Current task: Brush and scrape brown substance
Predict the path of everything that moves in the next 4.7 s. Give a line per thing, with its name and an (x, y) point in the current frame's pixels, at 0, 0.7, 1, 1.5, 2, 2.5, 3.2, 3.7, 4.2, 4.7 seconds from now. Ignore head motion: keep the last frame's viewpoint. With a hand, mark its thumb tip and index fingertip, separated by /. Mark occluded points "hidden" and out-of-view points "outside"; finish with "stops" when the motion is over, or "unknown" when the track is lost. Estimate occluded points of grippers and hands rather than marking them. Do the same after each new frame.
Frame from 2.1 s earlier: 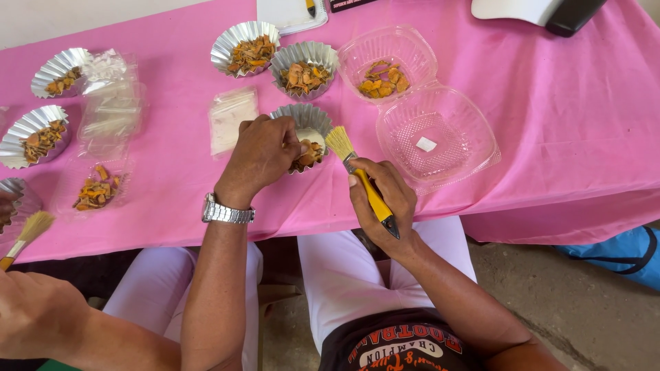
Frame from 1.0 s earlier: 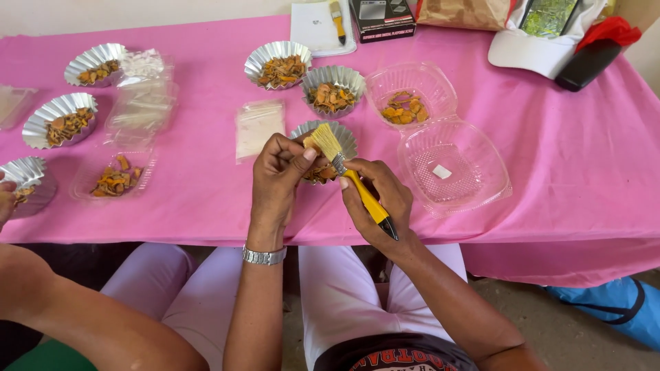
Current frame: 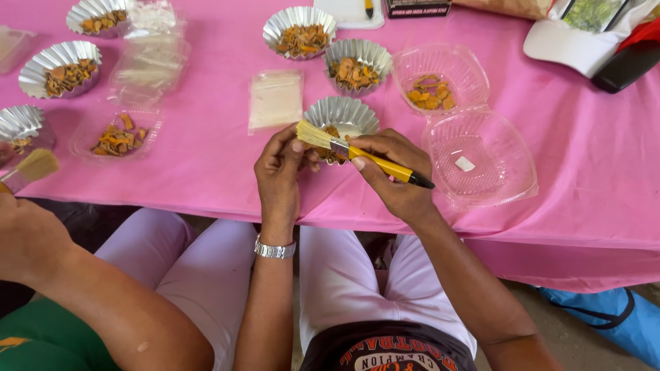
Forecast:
yellow-handled paintbrush: (364, 157) (360, 172) (364, 128) (330, 127) (329, 129) (330, 129) (358, 136) (364, 152) (355, 163) (376, 146)
broad dried orange-brown slice: (305, 130) (303, 138) (308, 146) (307, 147) (309, 150) (310, 147) (301, 139) stops
left hand: (300, 141)/(300, 125) (299, 141)/(300, 124) (297, 143)/(307, 127) (296, 146)/(309, 133) (303, 149)/(313, 133) (305, 150)/(312, 132) (298, 144)/(296, 124) (296, 143)/(293, 123) (300, 143)/(294, 123) (295, 143)/(291, 131)
right hand: (353, 155)/(351, 138) (347, 166)/(343, 156) (353, 135)/(344, 115) (314, 148)/(313, 127) (314, 144)/(315, 127) (312, 148)/(312, 125) (355, 143)/(344, 130) (356, 152)/(345, 139) (347, 161)/(334, 151) (370, 143)/(359, 129)

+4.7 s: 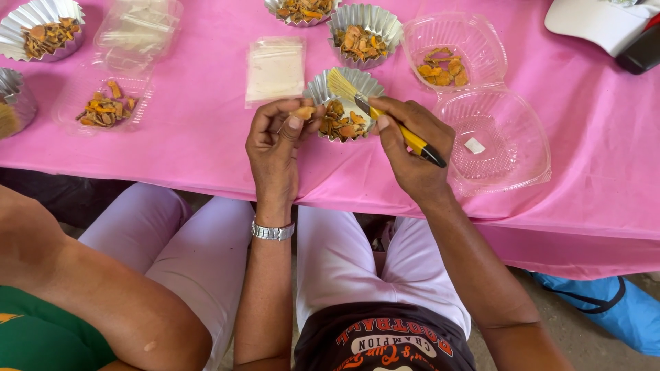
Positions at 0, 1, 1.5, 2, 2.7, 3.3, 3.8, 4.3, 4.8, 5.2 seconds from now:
yellow-handled paintbrush: (387, 120) (357, 146) (355, 146) (364, 144) (365, 143) (402, 166) (421, 157) (433, 149) stops
broad dried orange-brown slice: (302, 112) (296, 108) (299, 111) (301, 117) (301, 116) (425, 47) hidden hidden hidden hidden
left hand: (298, 114)/(295, 101) (288, 113)/(288, 122) (290, 112)/(289, 123) (289, 114)/(289, 122) (288, 112)/(288, 121) (431, 29)/(428, 38) (426, 18)/(427, 26) (330, 109)/(337, 101) (334, 111)/(336, 97) (344, 104)/(348, 102)
right hand: (381, 116)/(370, 99) (353, 144)/(341, 134) (354, 144)/(342, 133) (362, 144)/(350, 132) (360, 141)/(349, 130) (397, 160)/(390, 143) (418, 158)/(417, 136) (426, 157)/(430, 131) stops

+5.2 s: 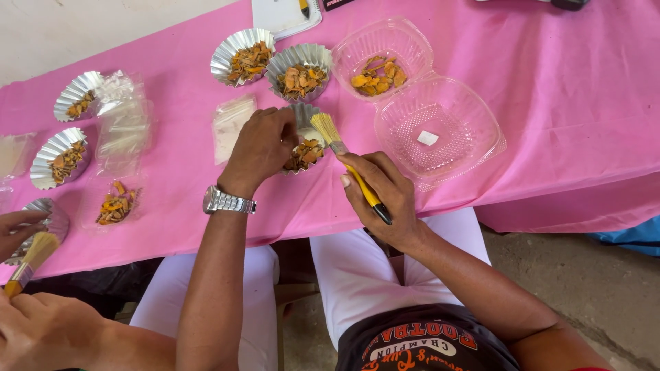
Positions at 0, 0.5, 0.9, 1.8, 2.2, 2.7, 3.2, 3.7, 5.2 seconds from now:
yellow-handled paintbrush: (352, 168) (348, 172) (325, 181) (317, 181) (318, 185) (317, 192) (313, 197) (314, 173) (275, 151)
small dried yellow-brown slice: hidden (265, 149) (269, 172) (271, 173) (269, 174) (273, 171) (270, 171) (267, 171) (264, 174)
left hand: (288, 140)/(292, 137) (263, 155)/(258, 133) (268, 178)/(268, 157) (268, 181)/(267, 158) (266, 183)/(265, 159) (273, 183)/(266, 158) (273, 177)/(264, 156) (270, 178)/(260, 157) (267, 179)/(258, 161)
right hand: (349, 174)/(339, 156) (347, 177)/(338, 152) (326, 189)/(316, 167) (318, 187)/(310, 164) (320, 194)/(313, 171) (317, 194)/(310, 180) (308, 197)/(304, 189) (309, 169)/(300, 161) (275, 172)/(263, 164)

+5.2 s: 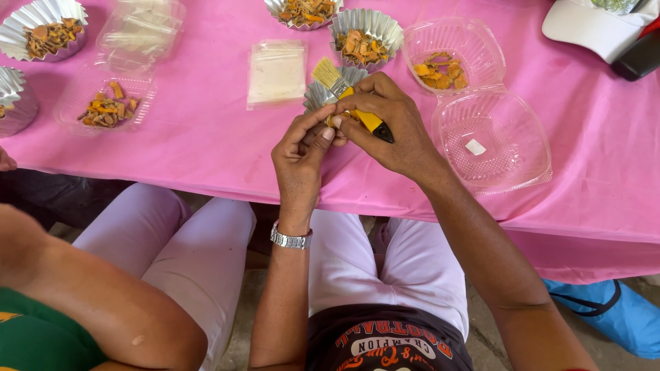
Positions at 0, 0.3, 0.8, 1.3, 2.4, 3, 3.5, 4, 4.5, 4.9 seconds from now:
yellow-handled paintbrush: (353, 101) (353, 101) (353, 102) (356, 101) (388, 138) (394, 153) (397, 154) (388, 153) (393, 143) (394, 141)
left hand: (329, 128)/(329, 105) (328, 128)/(327, 103) (328, 129)/(325, 103) (331, 129)/(329, 105) (320, 127)/(317, 104) (320, 126)/(316, 101) (327, 131)/(322, 108) (325, 130)/(322, 104) stops
right hand: (342, 122)/(335, 110) (342, 123)/(335, 110) (344, 120)/(335, 110) (342, 121)/(337, 111) (382, 139)/(375, 124) (389, 144)/(381, 140) (397, 146)/(386, 139) (387, 144)/(379, 139) (392, 135)/(386, 129) (393, 134)/(387, 126)

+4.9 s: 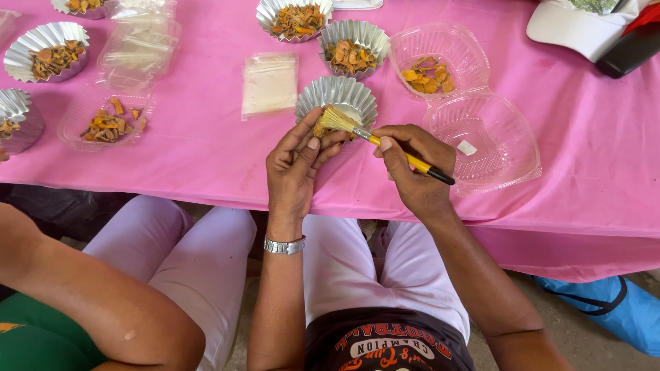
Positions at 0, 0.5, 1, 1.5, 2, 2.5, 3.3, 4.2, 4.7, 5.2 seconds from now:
yellow-handled paintbrush: (385, 145) (391, 149) (390, 155) (382, 153) (375, 168) (383, 154) (420, 173) (429, 165) (425, 165) (422, 160)
left hand: (317, 140)/(316, 110) (311, 137)/(307, 108) (309, 137)/(310, 113) (310, 139)/(315, 117) (312, 138)/(316, 114) (312, 141)/(316, 118) (429, 65)/(456, 40) (347, 117)/(348, 121) (339, 93)/(333, 98) (341, 100)/(336, 90)
right hand: (384, 138)/(377, 131) (387, 141)/(380, 135) (389, 149)/(382, 143) (381, 144)/(372, 138) (371, 162)/(364, 156) (384, 146)/(378, 140) (414, 170)/(415, 159) (424, 167)/(427, 151) (420, 166)/(422, 152) (417, 161)/(418, 147)

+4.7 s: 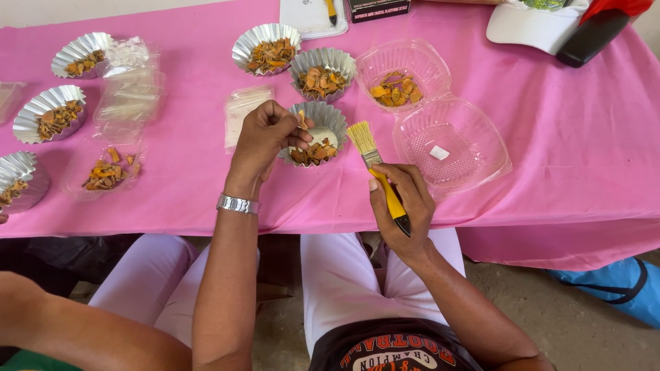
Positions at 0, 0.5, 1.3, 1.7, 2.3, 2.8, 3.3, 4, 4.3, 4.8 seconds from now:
yellow-handled paintbrush: (379, 177) (373, 174) (352, 148) (344, 164) (354, 154) (347, 155) (357, 152) (353, 154) (352, 153) (359, 169)
thin dried orange slice: (302, 120) (301, 117) (303, 124) (296, 120) (303, 122) hidden hidden (299, 131) stops
left hand: (298, 119)/(294, 124) (300, 126)/(295, 117) (301, 135)/(304, 120) (293, 130)/(293, 118) (300, 129)/(301, 114) (306, 133)/(300, 108) (309, 136)/(305, 112) (290, 137)/(285, 128) (285, 139)/(279, 132) (293, 136)/(284, 133)
right hand: (375, 179)/(374, 166) (369, 175)/(367, 162) (351, 142)/(345, 128) (342, 158)/(334, 148) (352, 150)/(344, 134) (346, 156)/(336, 136) (358, 148)/(348, 134) (351, 149)/(344, 136) (351, 148)/(342, 135) (355, 164)/(349, 152)

